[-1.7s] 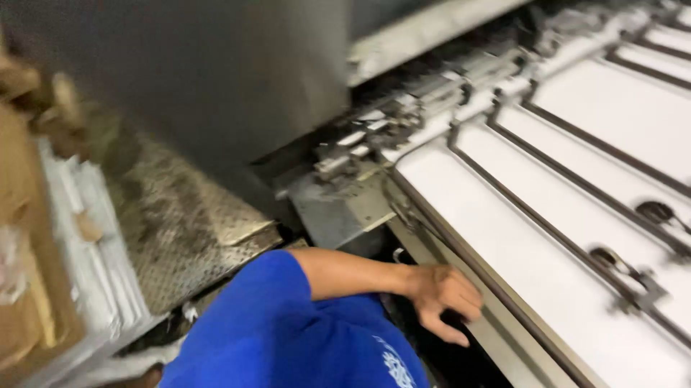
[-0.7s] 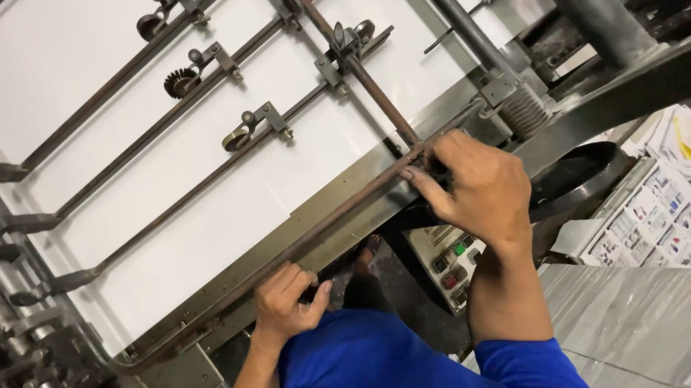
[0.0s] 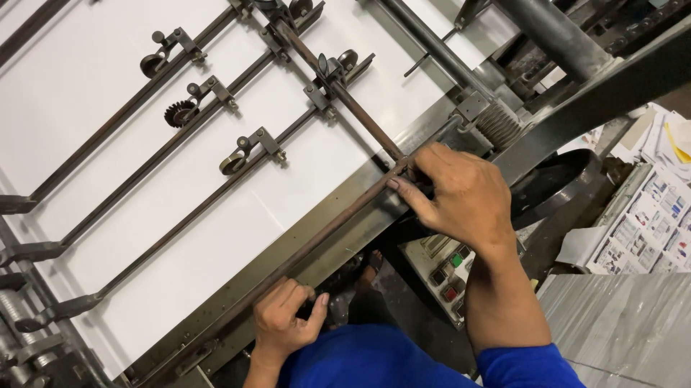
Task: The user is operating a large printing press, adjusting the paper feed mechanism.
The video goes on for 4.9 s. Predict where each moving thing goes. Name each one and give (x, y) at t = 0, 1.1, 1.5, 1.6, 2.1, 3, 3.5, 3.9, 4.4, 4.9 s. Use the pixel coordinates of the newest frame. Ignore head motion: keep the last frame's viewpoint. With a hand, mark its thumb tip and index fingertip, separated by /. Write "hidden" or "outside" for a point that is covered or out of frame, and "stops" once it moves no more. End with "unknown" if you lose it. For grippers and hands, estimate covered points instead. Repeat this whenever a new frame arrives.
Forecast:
left hand: (323, 293)/(310, 299) (322, 292)/(307, 298) (325, 296)/(307, 302) (326, 297)/(307, 304) (329, 301)/(307, 307) (320, 292)/(306, 297) (321, 292)/(306, 298) (322, 290)/(307, 296) (320, 302)/(300, 309) (321, 310)/(304, 316)
right hand: (392, 184)/(421, 173) (391, 185)/(421, 175) (398, 185)/(419, 173) (405, 183)/(429, 174) (423, 185)/(444, 181) (392, 183)/(421, 174) (390, 186)/(421, 177) (391, 185)/(423, 175) (413, 182)/(432, 180) (436, 169)/(441, 169)

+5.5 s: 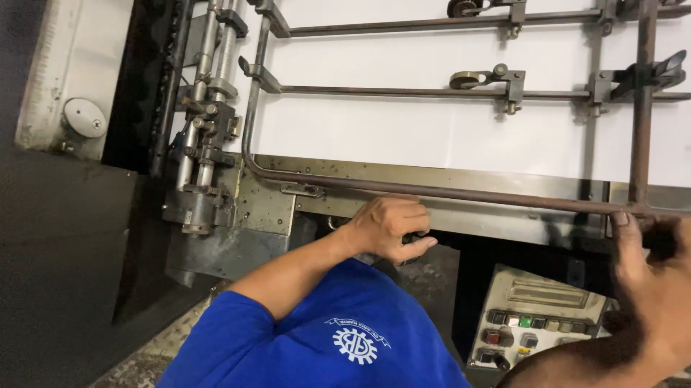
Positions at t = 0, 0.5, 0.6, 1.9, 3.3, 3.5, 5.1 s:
left hand: (430, 243)/(414, 233) (433, 238)/(417, 229) (433, 236)/(417, 229) (428, 227)/(417, 223) (418, 239)/(401, 230) (417, 240)/(401, 232) (417, 255)/(399, 244)
right hand: (624, 236)/(641, 251) (617, 211)/(648, 223) (616, 206)/(652, 217) (617, 212)/(657, 230) (606, 221)/(605, 228) (605, 225)/(606, 237) unknown

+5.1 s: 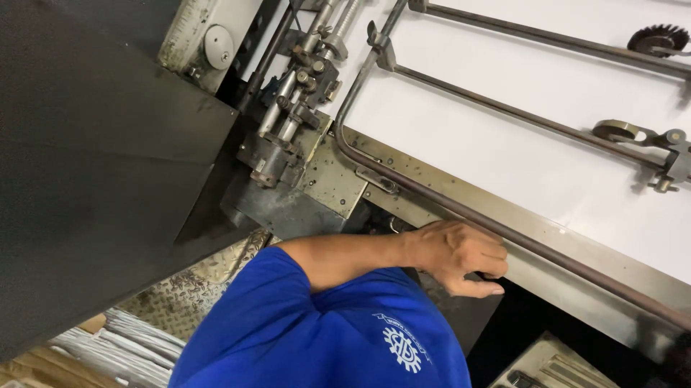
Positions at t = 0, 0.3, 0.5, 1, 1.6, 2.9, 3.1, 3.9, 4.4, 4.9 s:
left hand: (496, 290)/(480, 271) (497, 289)/(481, 269) (498, 284)/(483, 264) (497, 273)/(482, 257) (505, 264)/(492, 250) (501, 264)/(488, 249) (502, 266)/(487, 250) (502, 261)/(491, 250) (498, 259)/(486, 247) (500, 265)/(486, 247)

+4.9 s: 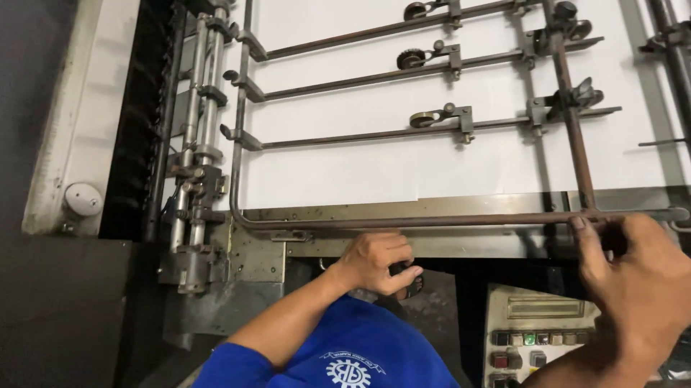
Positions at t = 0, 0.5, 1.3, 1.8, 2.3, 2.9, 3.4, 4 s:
right hand: (581, 223)/(610, 237) (580, 234)/(594, 242) (591, 233)/(619, 245) (587, 217)/(618, 226) (583, 220)/(620, 231) (582, 222)/(613, 230) stops

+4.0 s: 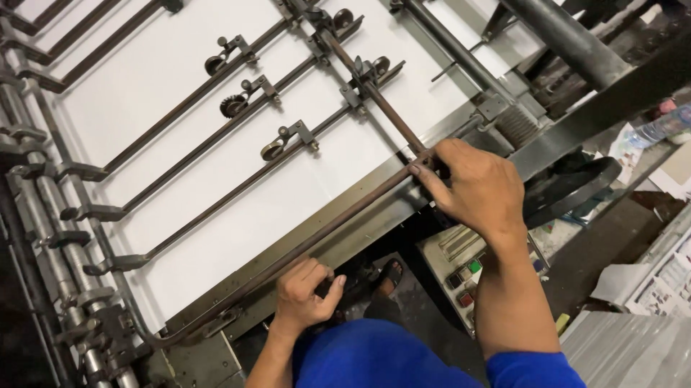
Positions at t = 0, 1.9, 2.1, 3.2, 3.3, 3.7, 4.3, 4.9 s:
left hand: (340, 276)/(326, 280) (347, 288)/(334, 288) (347, 289)/(333, 289) (362, 294)/(344, 296) (364, 290)/(348, 292) (366, 284)/(352, 287) (361, 279)/(345, 284) (343, 255)/(328, 259)
right hand: (415, 170)/(439, 162) (485, 117)/(486, 123) (478, 133)/(481, 139) unknown

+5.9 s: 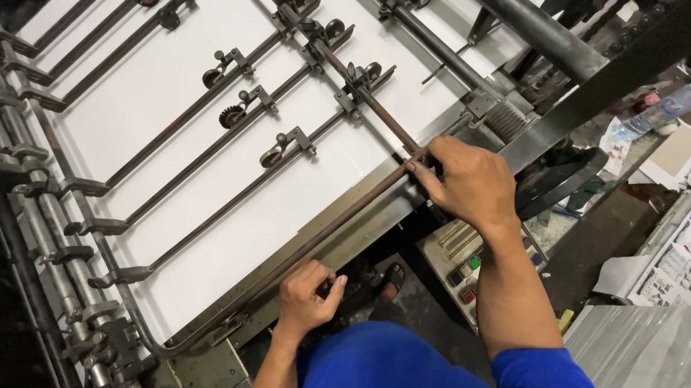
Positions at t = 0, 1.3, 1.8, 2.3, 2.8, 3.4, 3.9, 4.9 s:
right hand: (410, 167)/(434, 159) (406, 163)/(425, 158) (428, 168)/(448, 167) (434, 174)/(448, 168) (434, 172)/(449, 168) (424, 172)/(440, 168) (413, 166)/(433, 163) (398, 167)/(418, 162)

